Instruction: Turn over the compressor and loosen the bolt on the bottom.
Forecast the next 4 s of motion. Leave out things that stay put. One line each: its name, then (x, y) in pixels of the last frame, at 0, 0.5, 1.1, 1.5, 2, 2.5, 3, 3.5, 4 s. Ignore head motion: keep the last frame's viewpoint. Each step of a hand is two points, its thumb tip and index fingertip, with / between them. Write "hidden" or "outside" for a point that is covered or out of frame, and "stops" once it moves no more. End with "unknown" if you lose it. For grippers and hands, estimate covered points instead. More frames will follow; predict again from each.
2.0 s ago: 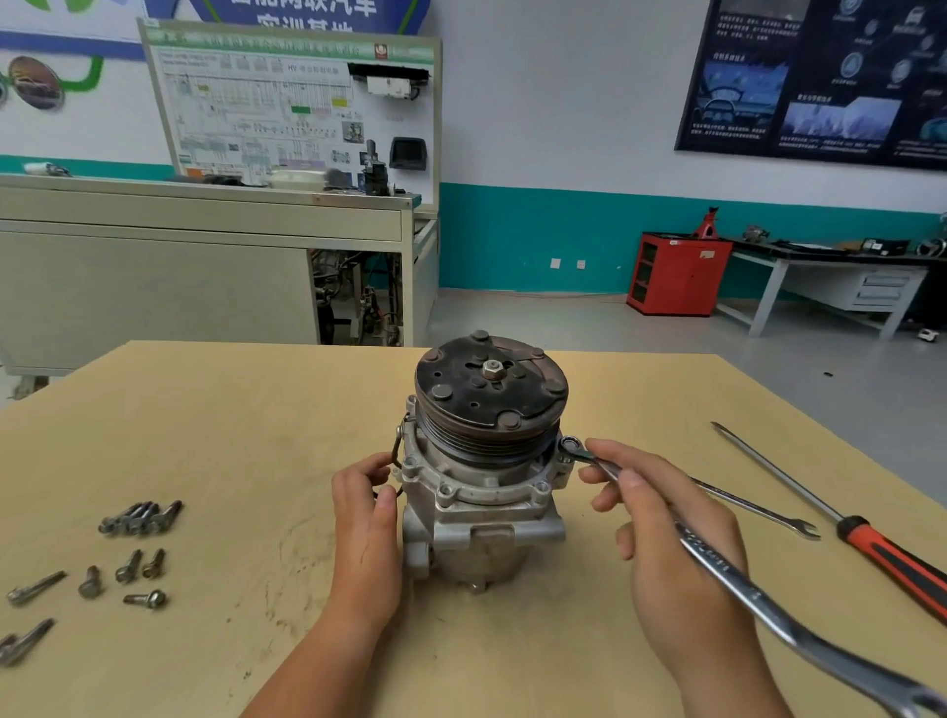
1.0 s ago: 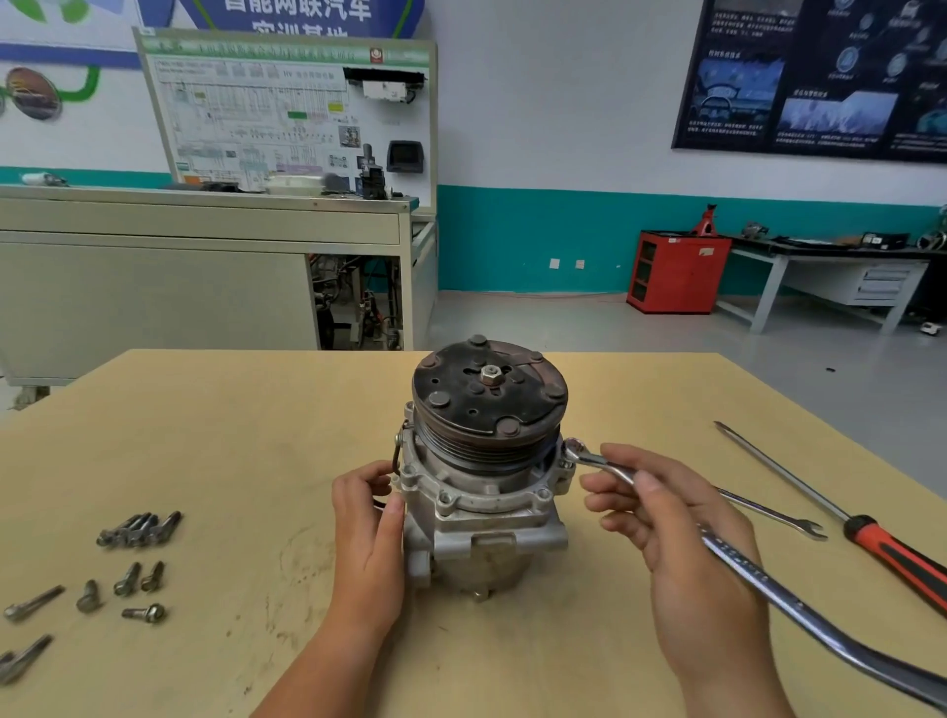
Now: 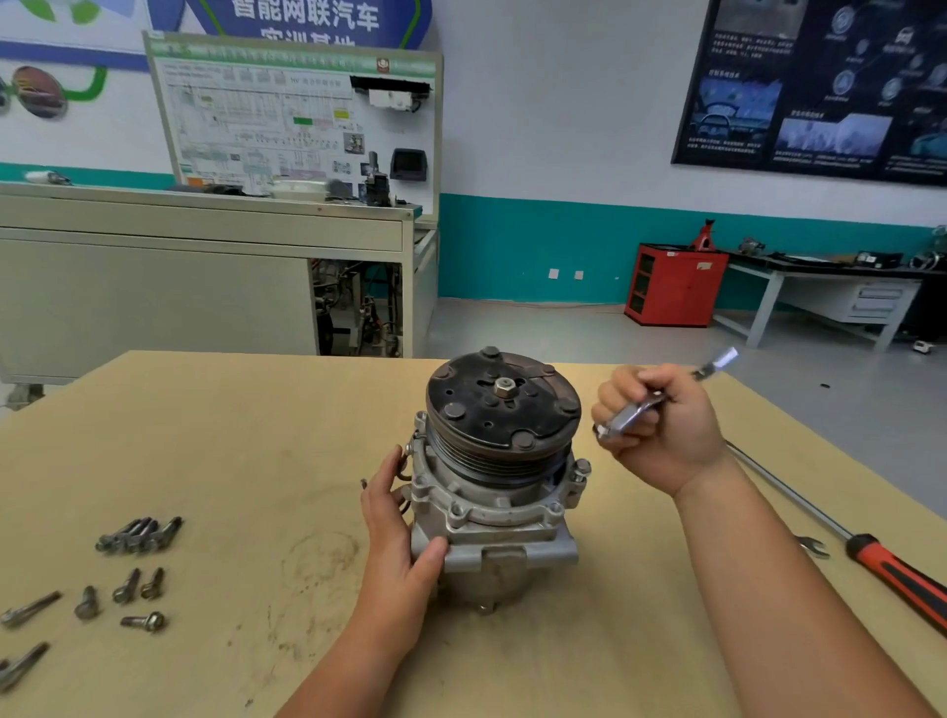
long chrome offset ring wrench: (663, 394) (733, 537) (654, 389) (750, 546) (731, 543) (712, 547) (693, 419) (720, 449) (748, 561)
left hand: (442, 532)/(408, 449) (489, 579)/(417, 451) (471, 557)/(414, 447) (473, 556)/(415, 449) (477, 555)/(414, 448) (487, 556)/(416, 447) (480, 556)/(415, 445) (480, 555)/(418, 448) (471, 557)/(417, 449)
right hand: (633, 368)/(633, 396) (652, 469)/(614, 479) (609, 358)/(614, 412) (693, 485)/(644, 461) (641, 480)/(597, 480) (647, 496)/(601, 486) (630, 427)/(635, 445) (671, 393)/(647, 425) (666, 521)/(653, 511)

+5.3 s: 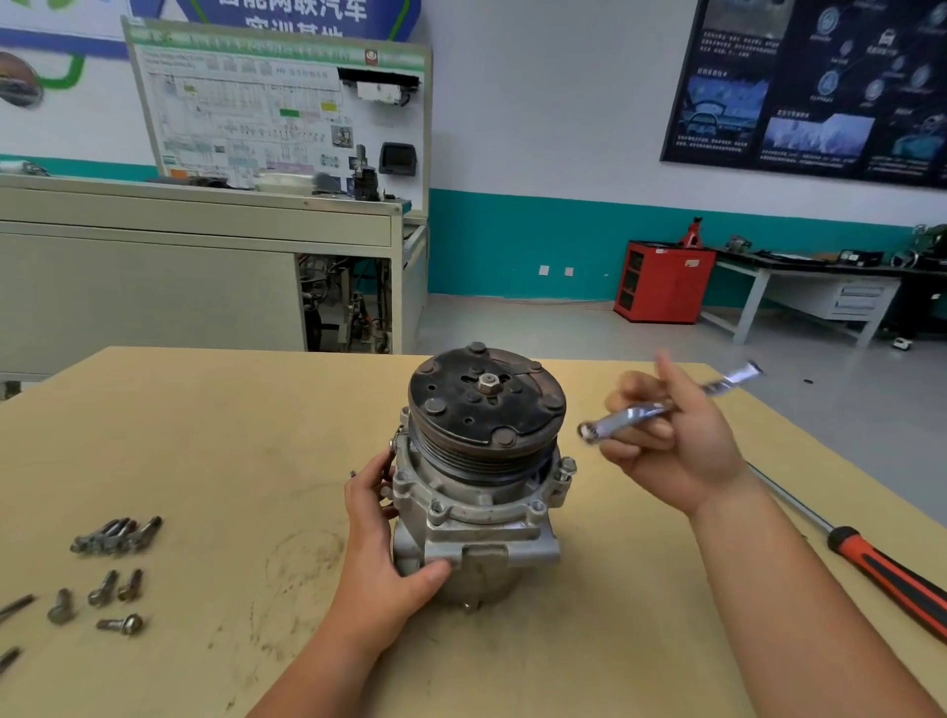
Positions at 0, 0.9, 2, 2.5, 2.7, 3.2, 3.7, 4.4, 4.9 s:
long chrome offset ring wrench: (673, 403) (651, 391) (640, 398) (732, 539) (704, 556) (642, 407) (686, 557) (724, 451) (674, 553)
right hand: (642, 355)/(621, 386) (596, 408)/(606, 424) (601, 405)/(601, 422) (652, 478)/(629, 481) (609, 488)/(589, 494) (596, 397)/(590, 414) (599, 487)/(590, 493) (678, 412)/(674, 419) (604, 490)/(586, 495)

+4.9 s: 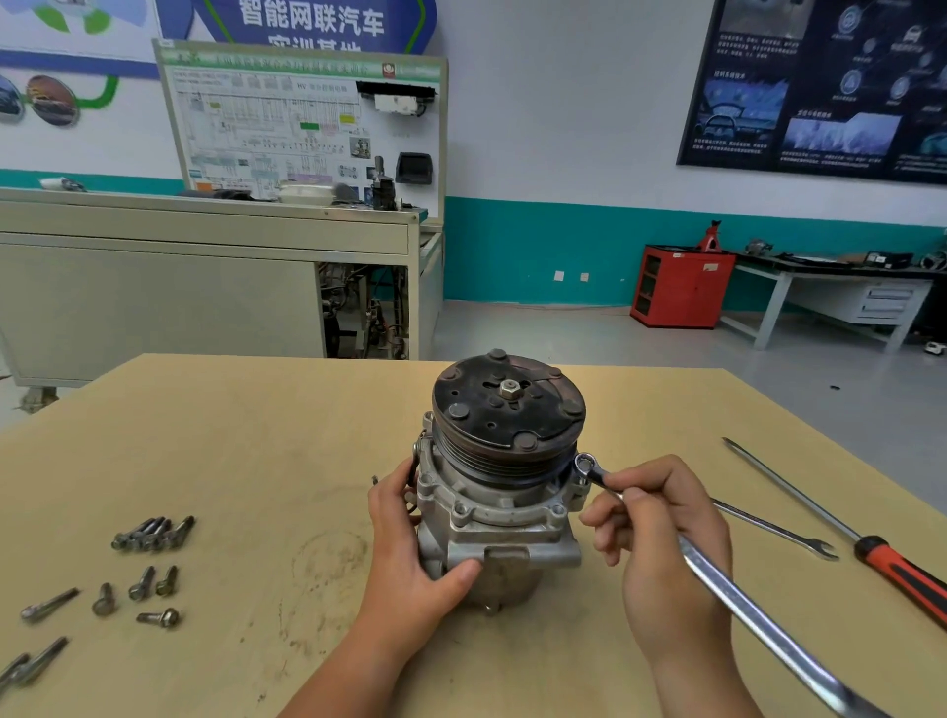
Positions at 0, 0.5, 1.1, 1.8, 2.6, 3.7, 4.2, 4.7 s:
long chrome offset ring wrench: (694, 557) (655, 390) (723, 564) (754, 507) (720, 422) (688, 553) stops
short steel hex bolt: (584, 466) (587, 470) (589, 470) (586, 474) (586, 474) (570, 474) (340, 672) (94, 656)
left hand: (478, 552)/(428, 453) (475, 555)/(430, 456) (478, 555)/(426, 456) (478, 553)/(426, 454) (449, 525)/(386, 441) (714, 562)/(629, 482) unknown
right hand: (624, 494)/(606, 499) (617, 421)/(620, 432) (632, 485)/(615, 501) (685, 448)/(692, 462) (654, 390)/(646, 387) (554, 474)/(566, 473) (324, 698)/(303, 708) (92, 645)/(100, 614)

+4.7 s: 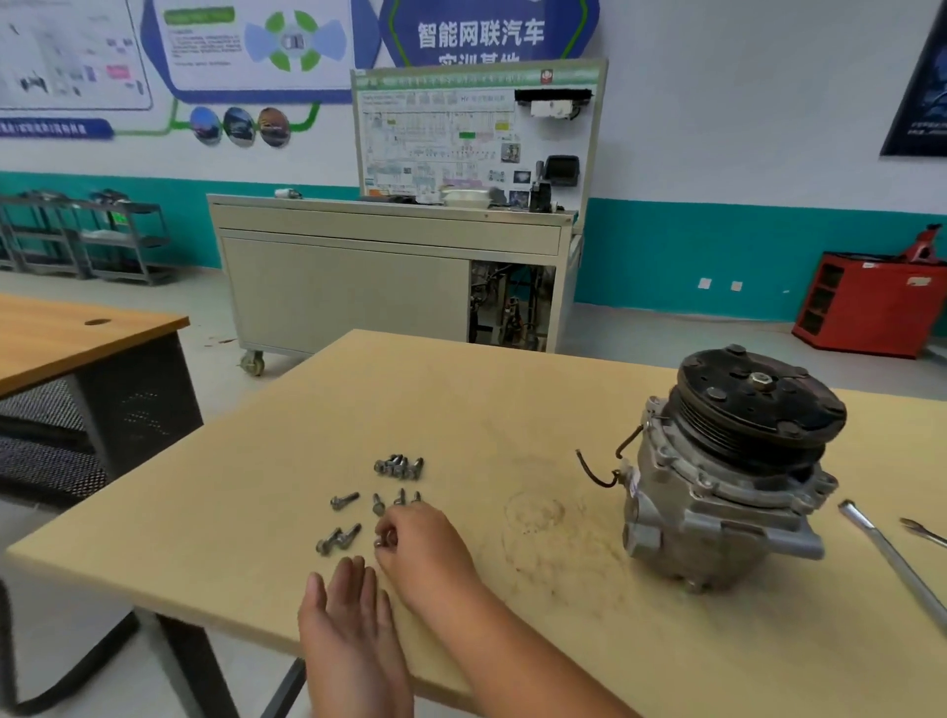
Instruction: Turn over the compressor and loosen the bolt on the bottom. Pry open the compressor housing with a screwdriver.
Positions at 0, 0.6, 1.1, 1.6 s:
short steel hex bolt: (382, 540) (407, 537) stops
left hand: (307, 573)/(346, 554) (819, 540)/(776, 447) outside unknown
right hand: (381, 532)/(379, 513) outside outside unknown

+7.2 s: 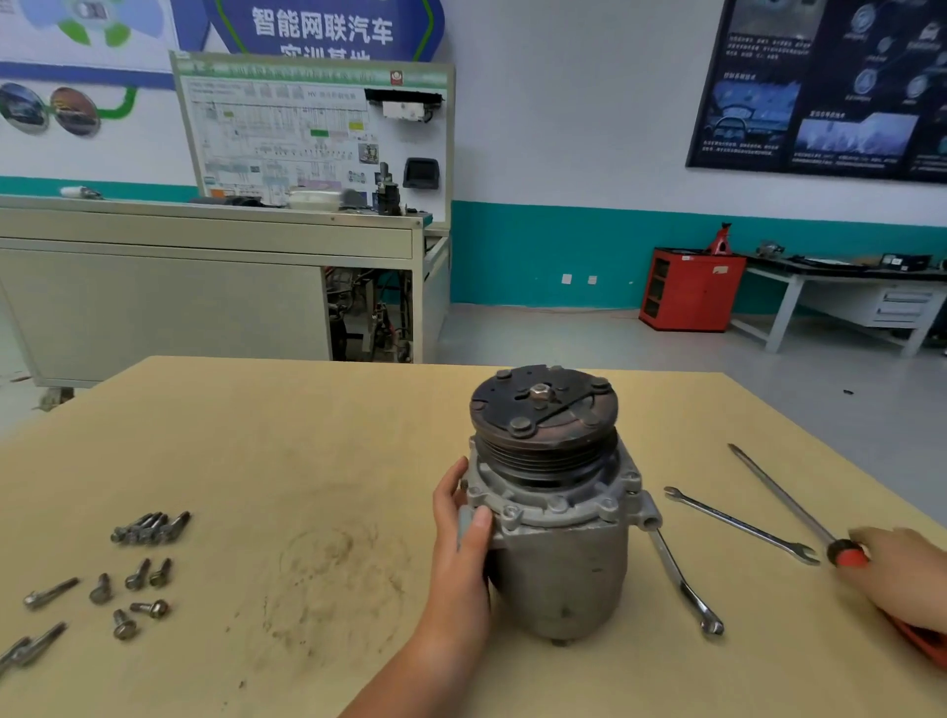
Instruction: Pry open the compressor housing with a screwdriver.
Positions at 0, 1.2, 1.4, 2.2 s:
compressor cover with black pulley: hidden (553, 418) (534, 353) (244, 602)

